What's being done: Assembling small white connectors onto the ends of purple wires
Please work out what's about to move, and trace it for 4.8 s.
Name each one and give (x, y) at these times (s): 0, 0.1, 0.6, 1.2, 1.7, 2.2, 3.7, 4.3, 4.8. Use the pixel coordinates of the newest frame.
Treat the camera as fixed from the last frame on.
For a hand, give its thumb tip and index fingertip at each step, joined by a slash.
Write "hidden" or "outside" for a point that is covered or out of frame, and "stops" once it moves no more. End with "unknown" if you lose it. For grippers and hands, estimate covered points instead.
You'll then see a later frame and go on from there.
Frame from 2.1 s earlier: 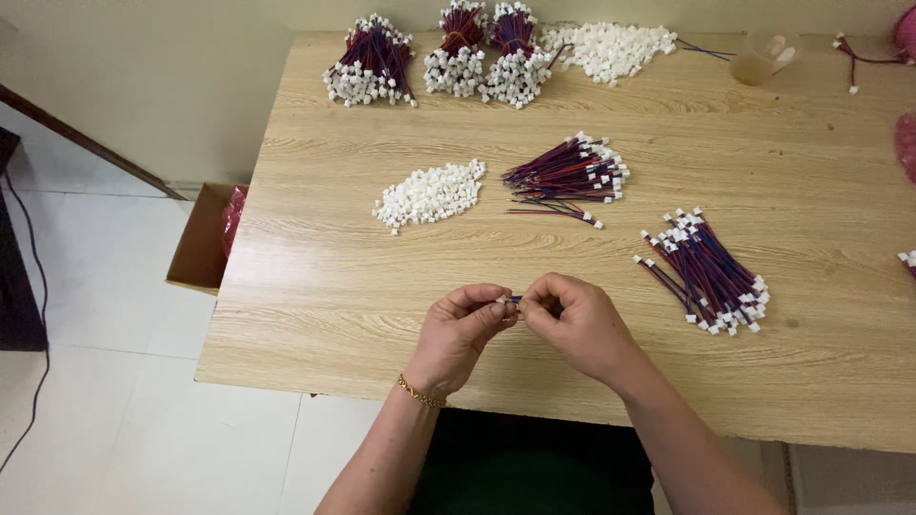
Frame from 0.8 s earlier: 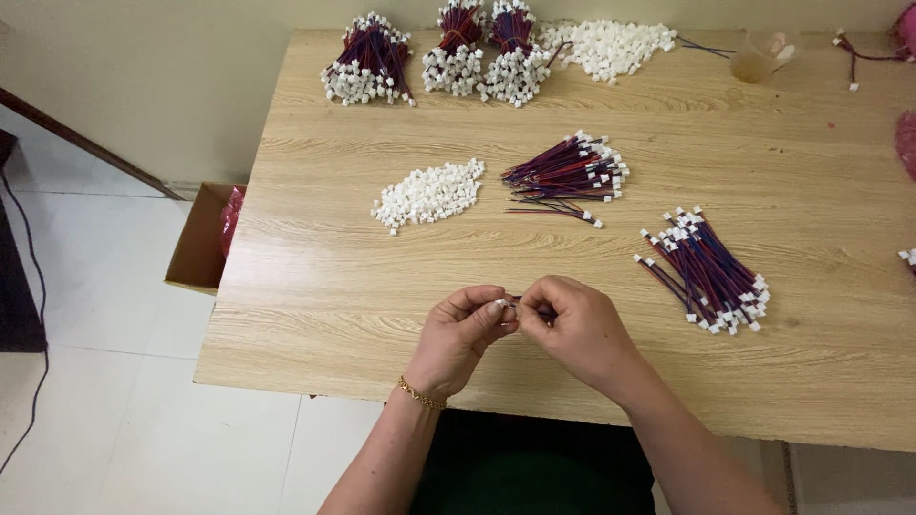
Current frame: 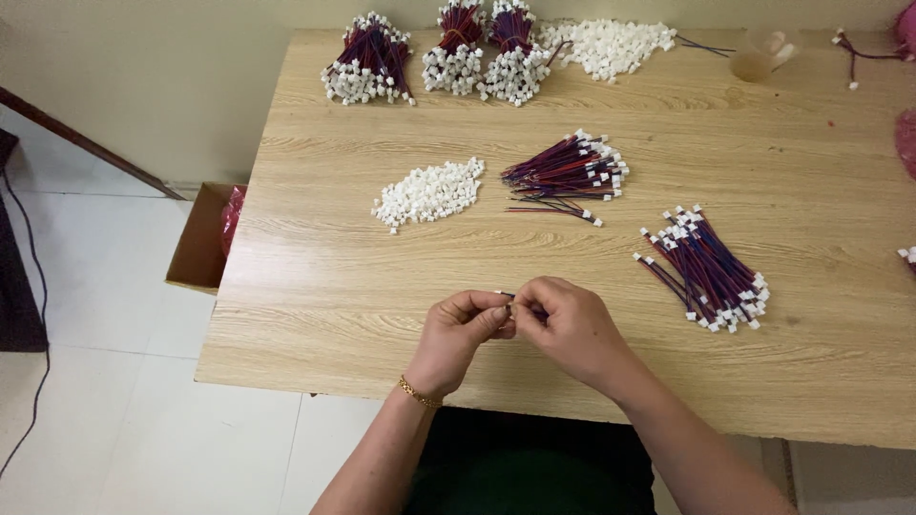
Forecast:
purple and red wire pair: (548, 210) (548, 210) (548, 210) (548, 210) (548, 210) (548, 210) (547, 210) (527, 245) (533, 303)
left hand: (503, 311)/(507, 300) (501, 307)/(505, 298) (493, 301)/(498, 291) (494, 305)/(498, 295) (495, 304)/(500, 297) (496, 303)/(500, 295) (482, 305)/(482, 290) (482, 288)/(484, 267) (527, 307)/(530, 295)
right hand: (516, 308)/(520, 315) (515, 308)/(521, 310) (514, 307)/(515, 316) (517, 305)/(524, 313) (521, 302)/(529, 310) (518, 303)/(527, 312) (581, 225)/(589, 221) (559, 268)/(563, 264) (536, 309)/(529, 289)

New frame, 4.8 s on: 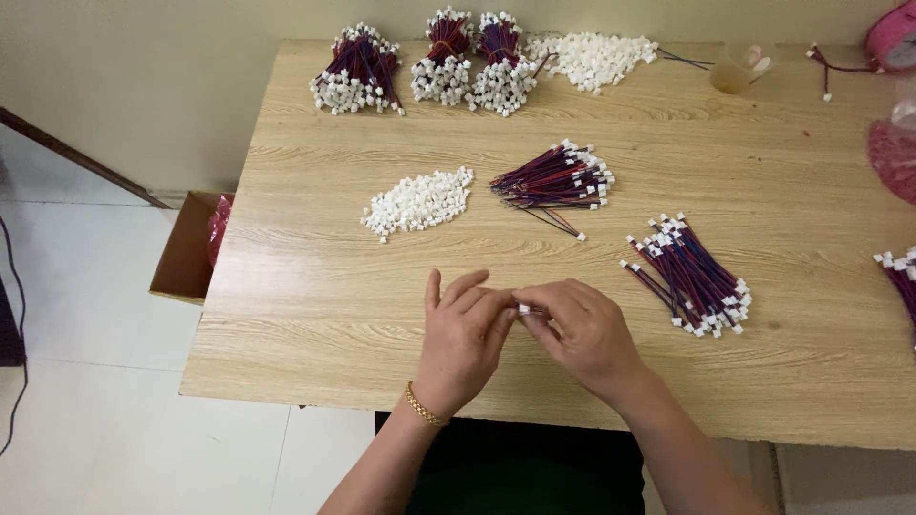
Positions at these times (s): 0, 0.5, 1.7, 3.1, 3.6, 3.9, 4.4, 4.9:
small white connector: (382, 239) (382, 239) (382, 239) (382, 239) (382, 239) (383, 240) (424, 266) (476, 299)
left hand: (514, 310)/(516, 299) (488, 317)/(494, 316) (489, 314)/(492, 319) (489, 308)/(494, 312) (422, 272)/(412, 262) (389, 245)/(377, 242) (408, 271)/(406, 261) (471, 302)/(481, 290)
right hand: (522, 313)/(515, 293) (553, 309)/(547, 287) (538, 303)/(536, 286) (520, 307)/(509, 302) (527, 298)/(527, 303) (511, 304)/(512, 310) stops

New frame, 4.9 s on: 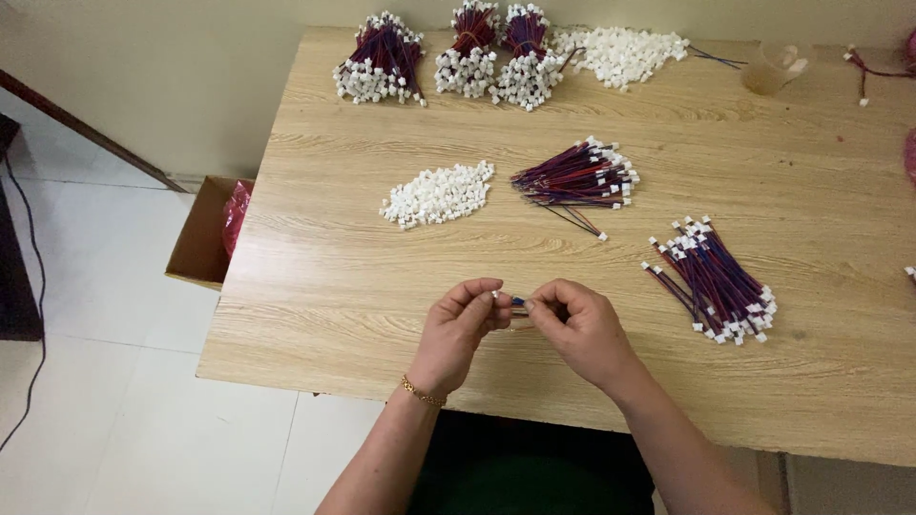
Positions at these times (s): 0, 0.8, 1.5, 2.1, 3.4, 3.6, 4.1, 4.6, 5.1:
small white connector: (495, 295) (502, 305) (503, 306) (501, 306) (506, 312) (506, 311) (508, 311) (511, 305) (500, 286)
right hand: (530, 305)/(530, 308) (528, 310)/(529, 314) (528, 313)/(531, 320) (525, 313)/(531, 321) (527, 314)/(533, 322) (526, 316)/(533, 319) (527, 317)/(534, 320) (524, 308)/(529, 312) (513, 304)/(510, 303)

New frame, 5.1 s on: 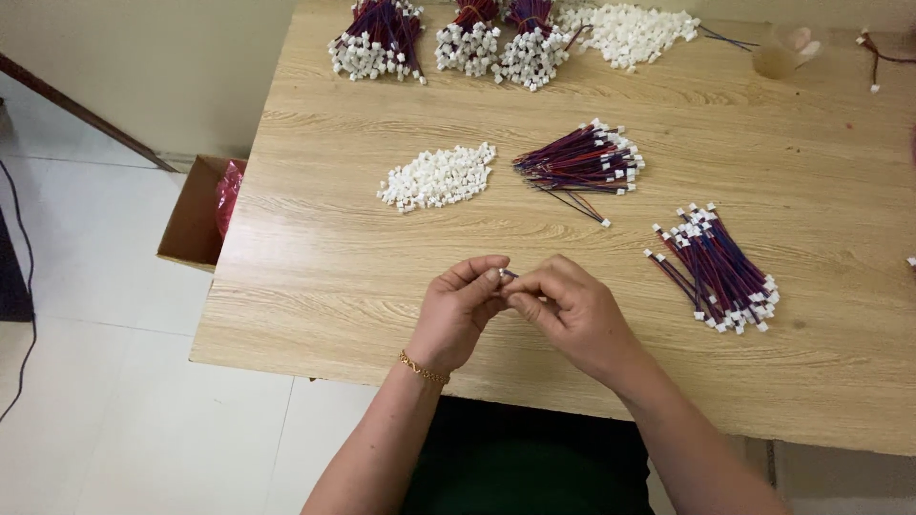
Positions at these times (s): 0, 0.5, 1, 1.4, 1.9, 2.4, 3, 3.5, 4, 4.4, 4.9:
purple and red wire pair: (525, 283) (530, 277) (532, 276) (539, 276) (560, 257) (554, 251) stops
purple and red wire pair: (574, 205) (574, 205) (574, 205) (574, 205) (574, 205) (581, 208) (587, 212) (578, 228) (543, 238) (548, 236) (539, 253)
small white connector: (502, 273) (506, 274) (509, 274) (515, 274) (534, 255) hidden hidden hidden hidden hidden hidden
left hand: (498, 273)/(506, 263) (499, 276)/(508, 264) (502, 277)/(512, 265) (507, 276)/(518, 263) (527, 263)/(536, 249) (513, 260)/(515, 242) (572, 224)/(578, 183) (539, 231)/(546, 236) (545, 236)/(545, 240) (530, 227)/(536, 230) (520, 238)/(520, 252)
right hand: (516, 292)/(513, 291) (527, 281)/(532, 283) (531, 276)/(534, 286) (534, 278)/(539, 284) (544, 261)/(548, 265) (606, 227)/(624, 208) (611, 221)/(609, 207) (632, 215)/(634, 197) (559, 236)/(554, 234) (566, 230)/(563, 236) (537, 242)/(533, 239)

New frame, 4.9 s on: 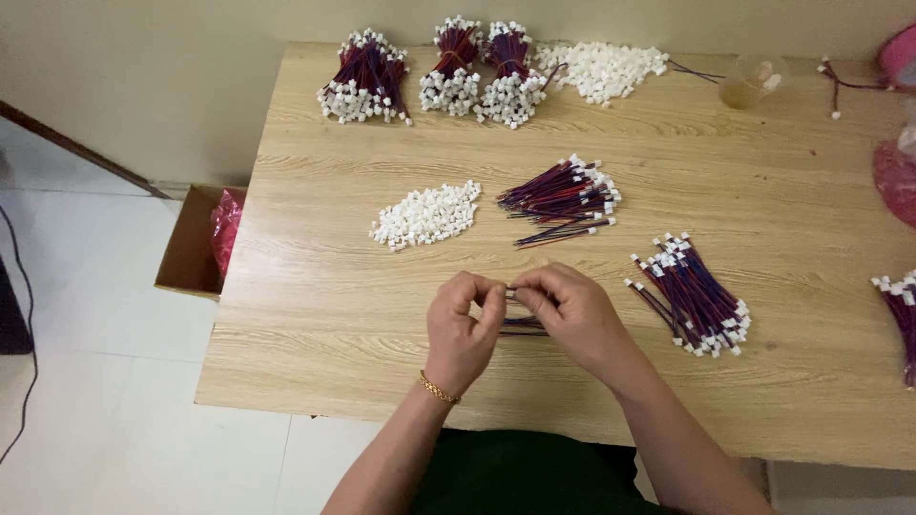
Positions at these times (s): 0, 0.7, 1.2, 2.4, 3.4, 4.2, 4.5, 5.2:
purple and red wire pair: (521, 290) (546, 280) (541, 276) (532, 280) (519, 273) (524, 269) (528, 268) (538, 275)
left hand: (499, 285)/(500, 298) (460, 239)/(454, 232) (472, 244)/(472, 243) (497, 269)/(505, 267) (487, 261)/(497, 261) (491, 263)/(501, 262) (494, 263)/(502, 262) (485, 287)/(482, 279)
right hand: (516, 288)/(513, 284) (536, 286)/(535, 289) (530, 278)/(533, 281) (523, 277)/(528, 281) (509, 284)/(513, 280) (522, 271)/(530, 280) (525, 270)/(529, 276) (598, 244)/(603, 236)

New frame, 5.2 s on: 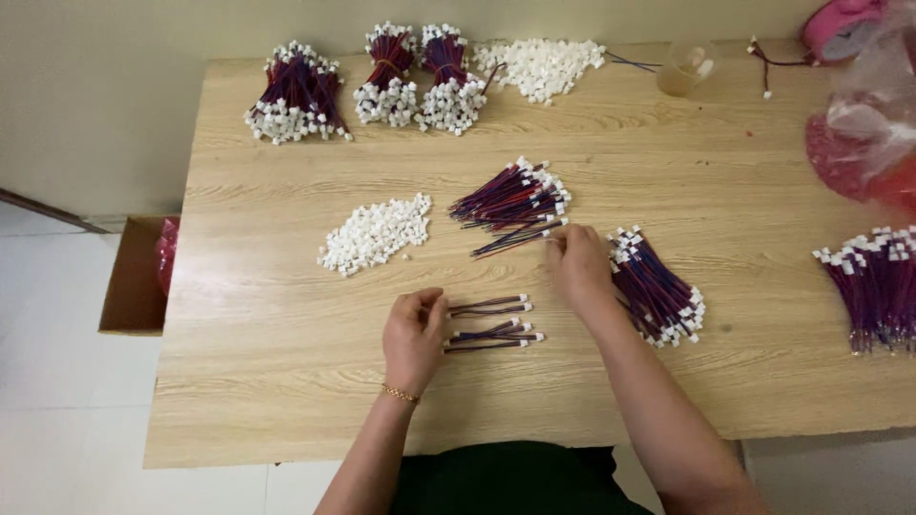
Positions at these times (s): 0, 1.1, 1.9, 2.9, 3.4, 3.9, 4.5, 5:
purple and red wire pair: (512, 245) (506, 293) (479, 306) (492, 295) (491, 294) (488, 290) (485, 306) (486, 311)
left hand: (442, 301)/(439, 293) (493, 297)/(499, 296) (471, 310)/(476, 312) (461, 303)/(465, 305) (427, 279)/(422, 275) (410, 261)/(407, 255) (443, 291)/(452, 288) (446, 295)/(457, 293)
right hand: (552, 246)/(556, 236) (516, 292)/(507, 284) (487, 306)/(483, 307) (489, 299)/(484, 301) (482, 295)/(481, 296) (479, 292)/(479, 294) (473, 308)/(478, 310) (474, 314)/(482, 317)

